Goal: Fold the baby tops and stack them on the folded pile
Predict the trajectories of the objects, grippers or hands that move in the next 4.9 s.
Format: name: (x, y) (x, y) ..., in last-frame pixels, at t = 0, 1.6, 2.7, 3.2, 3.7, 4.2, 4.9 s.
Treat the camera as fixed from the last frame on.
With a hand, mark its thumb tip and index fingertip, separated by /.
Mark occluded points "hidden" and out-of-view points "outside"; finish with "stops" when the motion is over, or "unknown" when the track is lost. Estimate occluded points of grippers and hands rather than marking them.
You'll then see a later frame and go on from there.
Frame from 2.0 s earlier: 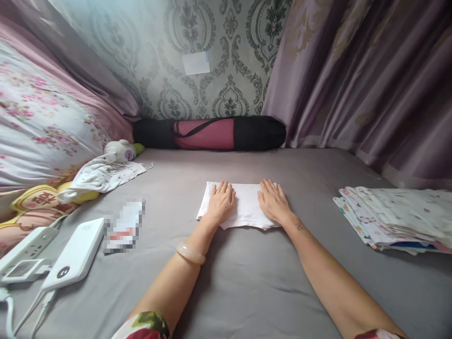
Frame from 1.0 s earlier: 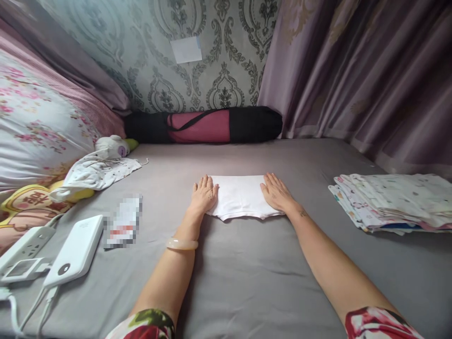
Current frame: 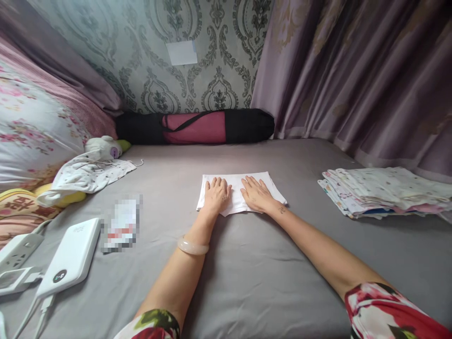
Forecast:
folded plain white baby top: (238, 192) (238, 192) (236, 194) (238, 195) (285, 184) (420, 170) (442, 175)
left hand: (229, 186)/(226, 183) (195, 176)/(199, 174) (209, 186)/(202, 196) (207, 187)/(201, 194) unknown
right hand: (241, 189)/(241, 180) (201, 194)/(202, 183) (272, 186)/(272, 188) (268, 190)/(269, 189) (308, 178)/(308, 180) (433, 161)/(423, 159) outside

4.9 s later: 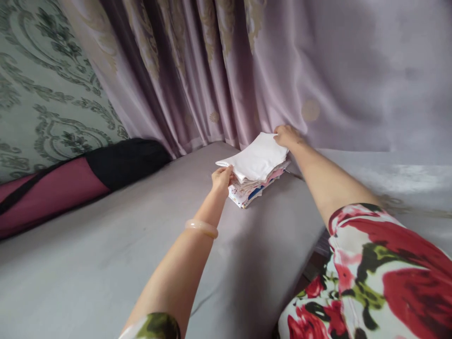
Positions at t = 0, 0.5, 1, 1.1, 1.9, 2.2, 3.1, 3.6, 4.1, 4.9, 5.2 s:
folded plain white baby top: (255, 158) (252, 163) (250, 168) stops
white baby top with hippo print and ties: outside outside outside outside outside outside outside outside outside outside (92, 237)
right hand: (276, 137)/(274, 133) (276, 147)/(275, 146) (272, 155)/(270, 153) (269, 156)/(267, 153) (188, 211)/(187, 215) (152, 245)/(149, 247) (120, 266)/(116, 257) (119, 267)/(118, 255) (119, 266)/(117, 256) (120, 266)/(115, 259) (105, 246)/(110, 222)

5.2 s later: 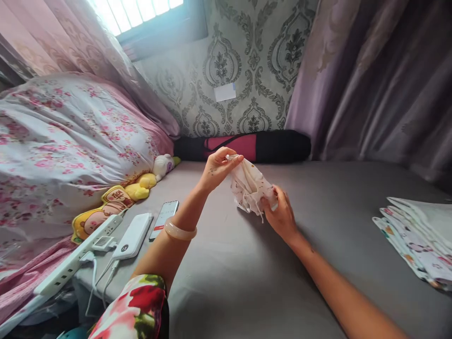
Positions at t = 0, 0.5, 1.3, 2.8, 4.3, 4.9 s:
white baby top with hippo print and ties: (251, 187) (271, 194) (298, 218) (305, 217) (299, 225) (283, 215)
left hand: (244, 158)/(237, 160) (255, 173)/(250, 167) (285, 193)/(287, 190) (287, 214)/(283, 203) (274, 205)/(275, 206) (255, 187)/(252, 190)
right hand: (263, 199)/(268, 186) (315, 168)/(309, 169) (339, 199)/(337, 206) (328, 188)/(324, 188) (322, 199)/(313, 199) (318, 198)/(309, 195)

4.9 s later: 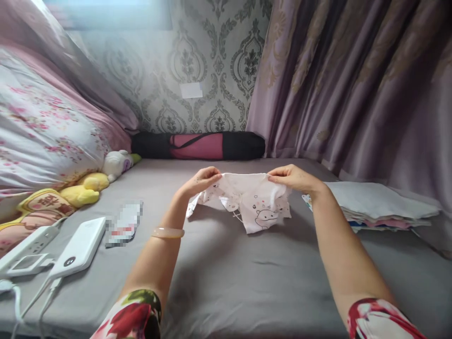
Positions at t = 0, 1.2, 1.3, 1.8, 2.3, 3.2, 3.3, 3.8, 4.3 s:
white baby top with hippo print and ties: (246, 198) (233, 174) (230, 173) (235, 176) (230, 172) (231, 258) (232, 253) (230, 225) (228, 207)
left hand: (223, 176)/(220, 180) (204, 161)/(202, 162) (205, 157)/(204, 159) (210, 145)/(209, 147) (199, 139)/(199, 139) (208, 203)/(204, 211) (210, 203)/(206, 209) (213, 187)/(209, 191) (212, 176)/(209, 179)
right hand: (268, 179)/(263, 179) (261, 159)/(260, 159) (263, 159)/(261, 157) (264, 145)/(262, 147) (268, 137)/(265, 136) (256, 205)/(258, 209) (255, 205)/(257, 209) (249, 191)/(252, 192) (244, 178)/(246, 180)

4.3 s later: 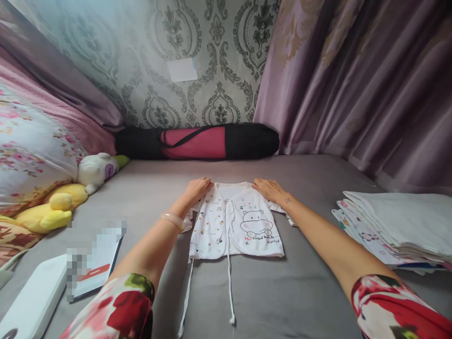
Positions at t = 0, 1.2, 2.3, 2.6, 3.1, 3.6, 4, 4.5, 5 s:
white baby top with hippo print and ties: (234, 220) (232, 207) (231, 207) (231, 208) (231, 208) (231, 208) (231, 208) (231, 208) (228, 210)
left hand: (213, 184)/(209, 188) (257, 192)/(255, 185) (255, 195)/(256, 185) (254, 194)/(256, 185) (254, 193)/(255, 185) (252, 192)/(255, 185) (242, 195)/(246, 186) (206, 194)/(209, 186) (185, 195)/(184, 188)
right hand: (253, 186)/(256, 188) (273, 186)/(278, 186) (299, 188)/(298, 188) (289, 186)/(285, 184) (263, 191)/(269, 185) (286, 196)/(289, 186) (253, 190)/(255, 182) (238, 189)/(242, 181) (219, 189)/(221, 180)

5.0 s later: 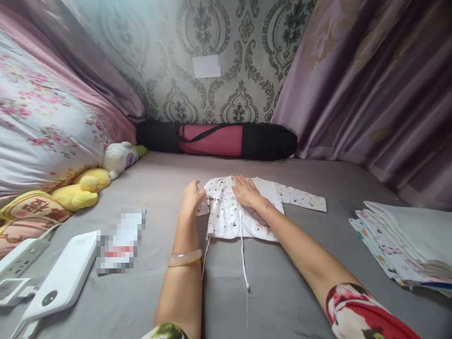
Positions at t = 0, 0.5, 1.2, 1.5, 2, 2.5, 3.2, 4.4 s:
left hand: (201, 189)/(200, 182) (200, 206)/(197, 201) (186, 185)/(190, 178) (182, 192)/(174, 182) (178, 190)/(181, 182) (180, 191)/(182, 184) (182, 191)/(182, 183) (183, 187)/(181, 186)

